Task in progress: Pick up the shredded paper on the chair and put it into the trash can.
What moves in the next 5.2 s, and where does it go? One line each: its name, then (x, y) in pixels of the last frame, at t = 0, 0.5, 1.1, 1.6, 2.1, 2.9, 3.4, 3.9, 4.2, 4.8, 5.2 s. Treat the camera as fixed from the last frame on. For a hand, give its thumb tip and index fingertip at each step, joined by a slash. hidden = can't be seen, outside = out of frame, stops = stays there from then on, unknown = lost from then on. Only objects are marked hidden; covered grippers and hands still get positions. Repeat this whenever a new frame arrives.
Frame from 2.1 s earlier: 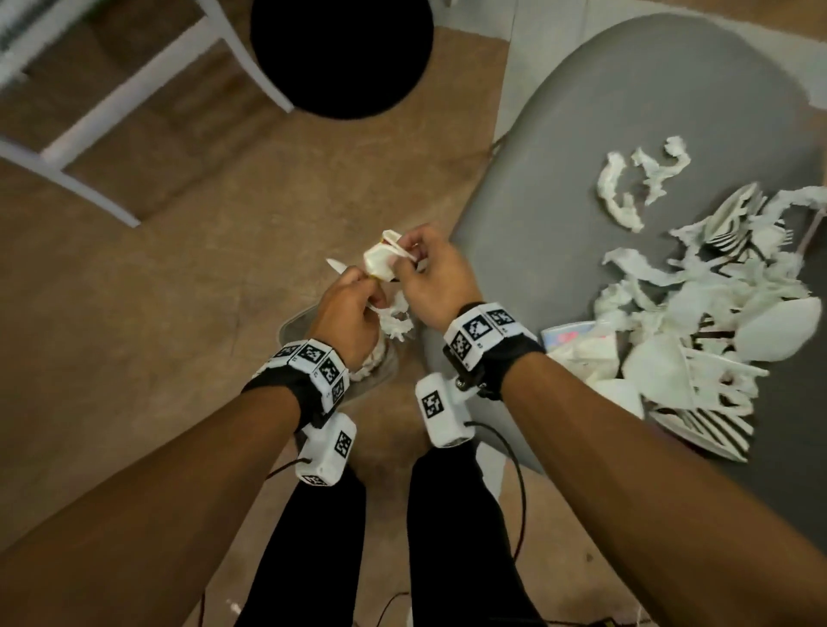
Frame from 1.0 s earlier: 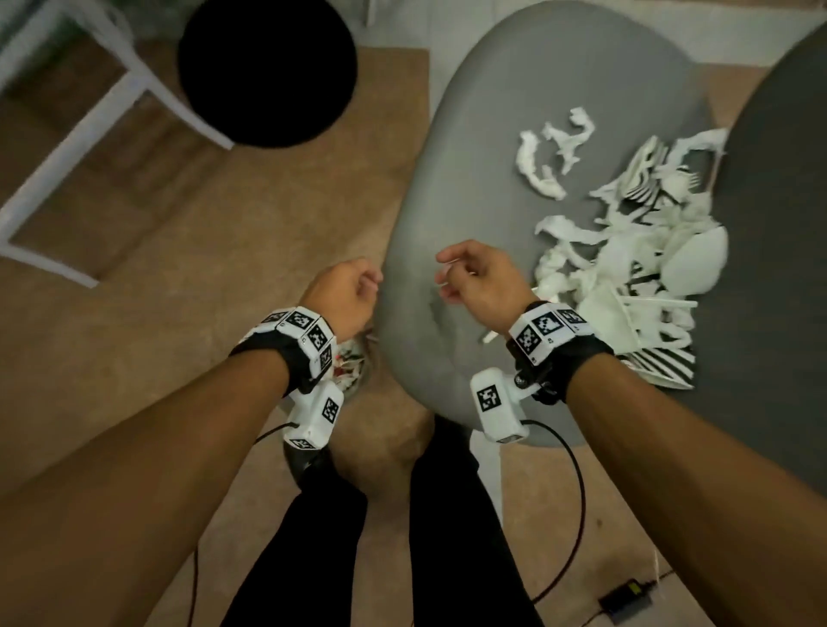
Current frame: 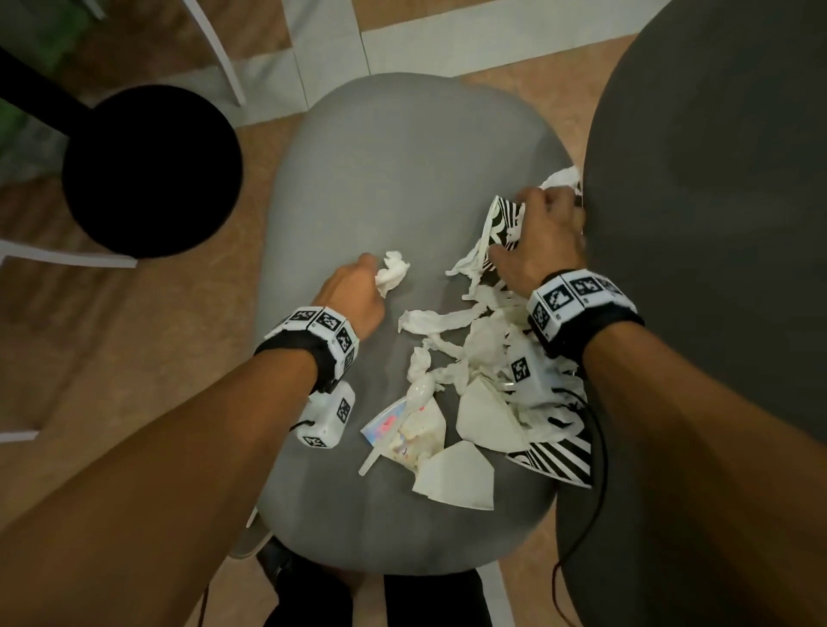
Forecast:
pair of twisted tissue strips: (390, 273) (385, 285) (235, 377) (195, 506) hidden hidden hidden hidden hidden hidden hidden
swirl-patterned flattened paper cup with tissue: (510, 226) (480, 231) (266, 355) (223, 476) (260, 484) stops
crushed pink and blue cup with straw: (404, 430) (404, 430) (404, 430) (404, 430) (404, 430) (404, 430) (377, 401) (291, 438) (153, 516) (168, 530) (162, 565)
flattened white paper cup: (488, 416) (488, 416) (488, 416) (488, 416) (488, 416) (488, 416) (470, 402) (320, 429) (169, 512) (192, 513) hidden
left hand: (367, 287)/(371, 278) (362, 298)/(366, 290) (206, 412)/(224, 405) (172, 532)/(183, 520) (160, 511)/(168, 499) (412, 450)/(402, 372) (392, 435)/(355, 385) (294, 438)/(280, 420) (170, 513)/(153, 503) (193, 529)/(155, 505) (152, 508)/(155, 484)
right hand: (499, 248)/(522, 203) (480, 231)/(493, 219) (222, 383)/(243, 365) (171, 527)/(198, 488) (159, 522)/(162, 506) (476, 365)/(473, 351) (464, 390)/(455, 371) (314, 400)/(312, 375) (177, 481)/(173, 465) (200, 515)/(219, 490) (189, 504)/(180, 490)

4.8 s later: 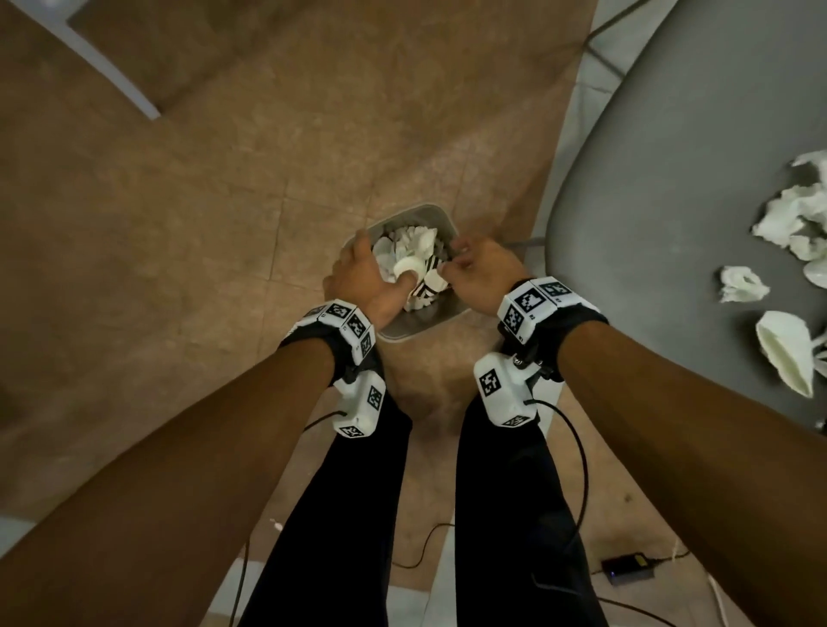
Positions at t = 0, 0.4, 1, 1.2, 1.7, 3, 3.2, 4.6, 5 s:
crushed pink and blue cup with straw: (392, 262) (434, 284) hidden hidden hidden hidden hidden hidden hidden
twisted white tissue piece: outside outside outside (801, 222) (740, 237) (415, 257) (418, 289) hidden hidden
tissue bunch with plastic spoon: outside outside outside outside (820, 234) (467, 220) (453, 231) hidden hidden
left hand: (414, 276)/(365, 234) (463, 215)/(459, 194) outside (782, 234)/(799, 220) (756, 189)/(742, 210) (406, 251)/(416, 257) (435, 250)/(436, 264) (801, 242)/(822, 226) (787, 295)/(825, 267)
right hand: (440, 264)/(450, 252) (584, 218)/(562, 200) outside outside outside (458, 221)/(471, 202) (439, 235)/(457, 224) outside outside

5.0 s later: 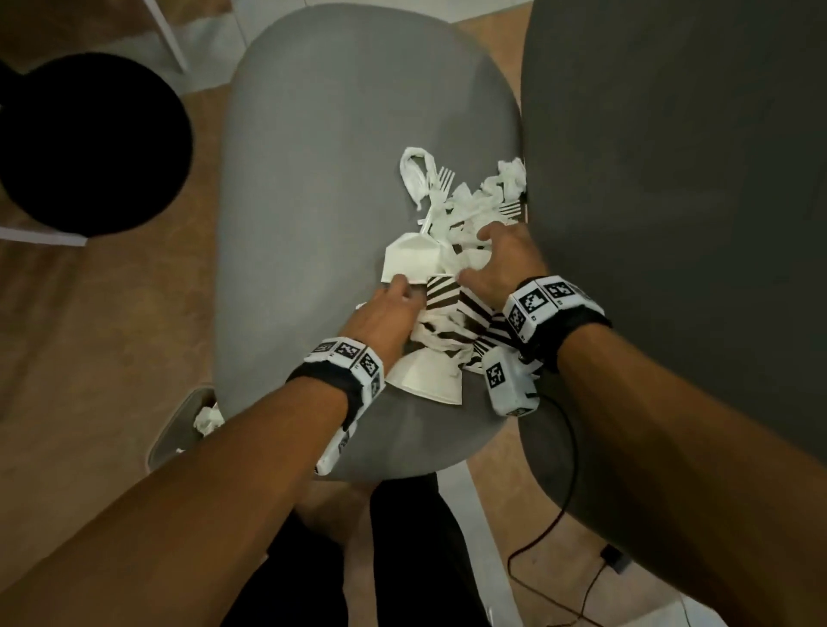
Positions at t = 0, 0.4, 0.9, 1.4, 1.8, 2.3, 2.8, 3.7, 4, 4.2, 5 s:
flattened white paper cup: (413, 257) (413, 257) (392, 243) (195, 341) (121, 476) (179, 470) hidden hidden hidden hidden hidden
flattened white paper cup: (476, 256) (445, 243) (447, 243) (195, 333) (143, 464) (177, 463) hidden hidden hidden hidden hidden
looped tissue with plastic fork: (423, 178) (423, 178) (423, 178) (423, 178) (423, 178) (423, 178) (423, 178) (424, 184) (384, 214) (350, 216) (111, 448)
crumpled tissues with plastic fork: (488, 204) (488, 204) (488, 204) (488, 204) (488, 204) (488, 204) (488, 204) (457, 224) (440, 214) (418, 194) (104, 425)
left hand: (407, 339)/(420, 304) (369, 299)/(379, 266) (381, 281)/(383, 269) (182, 386)/(201, 370) (125, 513)/(137, 499) (147, 474)/(158, 455) (254, 318)/(271, 316) (403, 218)/(419, 169) (360, 219)/(365, 208) (327, 230)/(331, 224) (117, 470)/(117, 461)
right hand: (466, 274)/(480, 239) (455, 257)/(456, 230) (453, 252)/(453, 225) (202, 301)/(232, 278) (144, 475)/(164, 442) (142, 457)/(141, 448) (343, 258)/(338, 256) (477, 237)/(474, 227) (454, 235)/(457, 226) (427, 221)/(434, 205) (118, 448)/(119, 423)

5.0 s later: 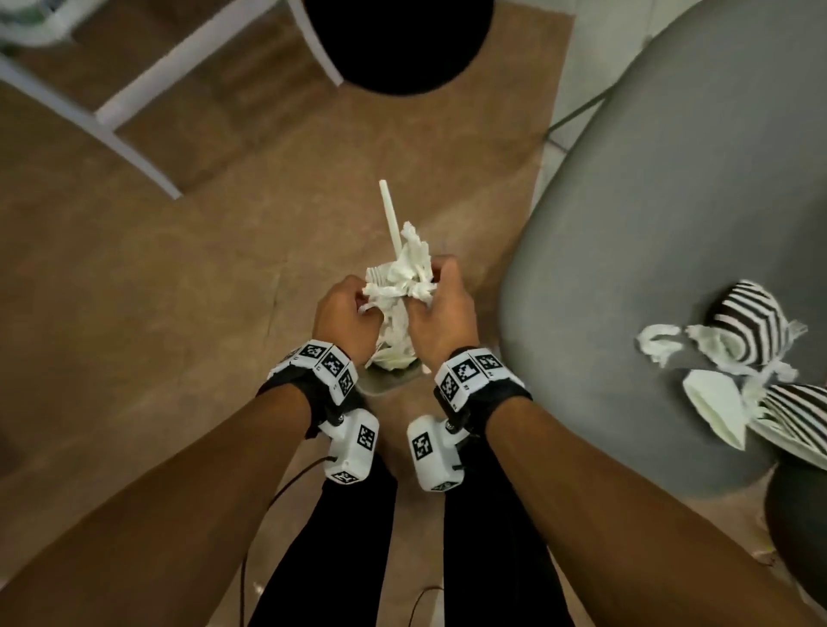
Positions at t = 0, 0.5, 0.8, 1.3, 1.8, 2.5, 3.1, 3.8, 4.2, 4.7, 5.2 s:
looped tissue with plastic fork: (382, 284) (366, 321) (379, 332) hidden hidden hidden hidden hidden hidden hidden hidden
crumpled tissues with plastic fork: (411, 262) (391, 318) (386, 319) hidden hidden hidden hidden hidden hidden hidden hidden
flattened white paper cup: (717, 405) (717, 405) (717, 405) (717, 405) (710, 390) (602, 340) (350, 319) hidden hidden hidden hidden
black and white striped paper cup: (749, 323) (749, 323) (749, 323) (753, 321) (757, 318) (698, 207) (395, 254) hidden hidden hidden (461, 358)
black and white striped paper cup: (795, 419) (795, 419) (795, 419) (795, 419) (795, 419) (795, 419) (795, 419) (795, 419) (795, 419) (771, 414) (676, 420)
small curled tissue scrap: (659, 343) (659, 343) (659, 343) (659, 343) (659, 343) (659, 343) (659, 343) (659, 343) (625, 324) (681, 346) (615, 370)
long twisted tissue strip: hidden hidden hidden hidden hidden hidden (720, 303) (720, 303) (720, 303) (745, 331) (640, 384)
left hand: (375, 307)/(375, 299) (363, 340)/(361, 324) (363, 315)/(369, 301) (694, 330)/(700, 301) (685, 378)/(709, 368) (571, 315)/(596, 318) (343, 323)/(352, 323) (433, 298)/(439, 293) (623, 322)/(640, 321) (678, 346)/(690, 344) (622, 385)/(657, 387)
right hand: (409, 291)/(421, 269) (396, 345)/(410, 320) (401, 317)/(399, 300) (770, 273)/(758, 253) (746, 345)/(772, 317) (669, 241)/(704, 194) (402, 282)/(412, 248) (470, 284)/(456, 273) (751, 330)/(733, 313) (805, 413)/(810, 378) (665, 406)/(641, 351)

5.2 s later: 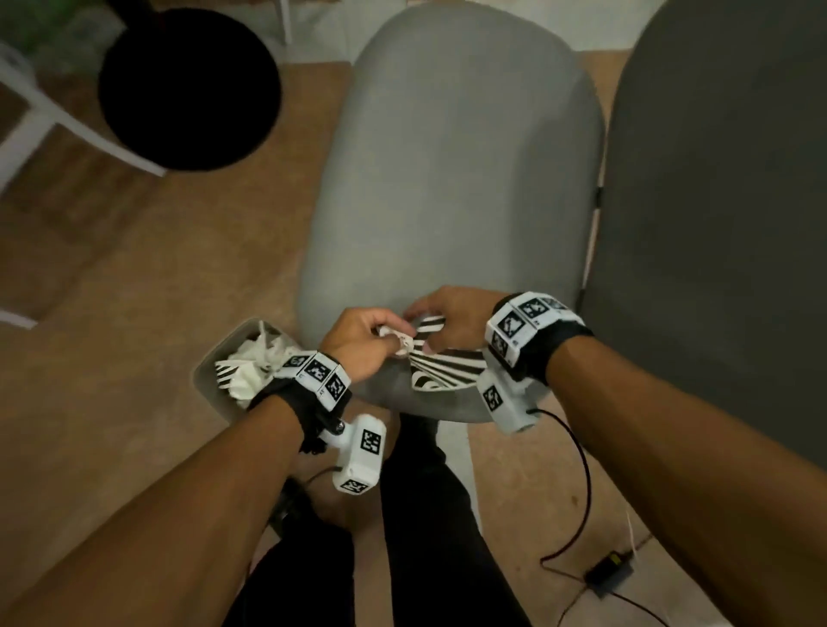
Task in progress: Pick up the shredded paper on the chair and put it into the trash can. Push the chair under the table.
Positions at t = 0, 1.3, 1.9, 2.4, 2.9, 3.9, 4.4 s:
black and white striped paper cup: (443, 358) (247, 378) (235, 382) stops
left hand: (399, 346)/(413, 338) (223, 420)/(206, 391) (145, 516)/(160, 483) outside outside outside outside/(817, 592)
right hand: (424, 350)/(406, 314) (275, 387)/(268, 365) (239, 418)/(245, 407) outside outside outside outside

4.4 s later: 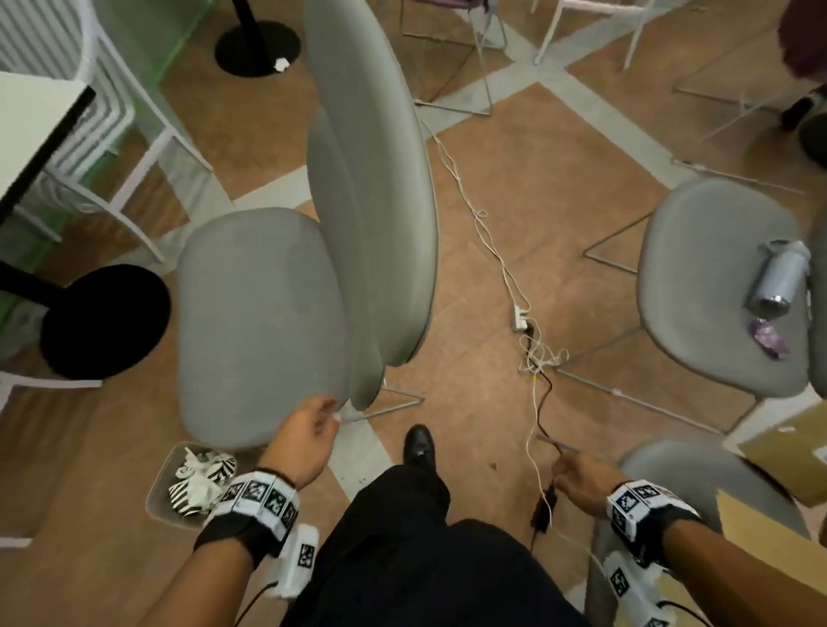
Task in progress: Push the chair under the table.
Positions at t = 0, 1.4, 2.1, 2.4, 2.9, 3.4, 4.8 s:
grey padded chair: (297, 304) (285, 303) (262, 297) (257, 298) (268, 305) (233, 301) (128, 290)
left hand: (336, 418)/(339, 402) (400, 117)/(414, 188) (315, 178)/(323, 244) (265, 229)/(287, 270) (251, 244)/(274, 270) (137, 240)/(161, 261) outside
right hand: (559, 483)/(557, 483) (337, 41)/(380, 59) (332, 75)/(368, 93) (328, 96)/(353, 112) (308, 97)/(335, 108) (220, 93)/(257, 100) outside/(39, 69)

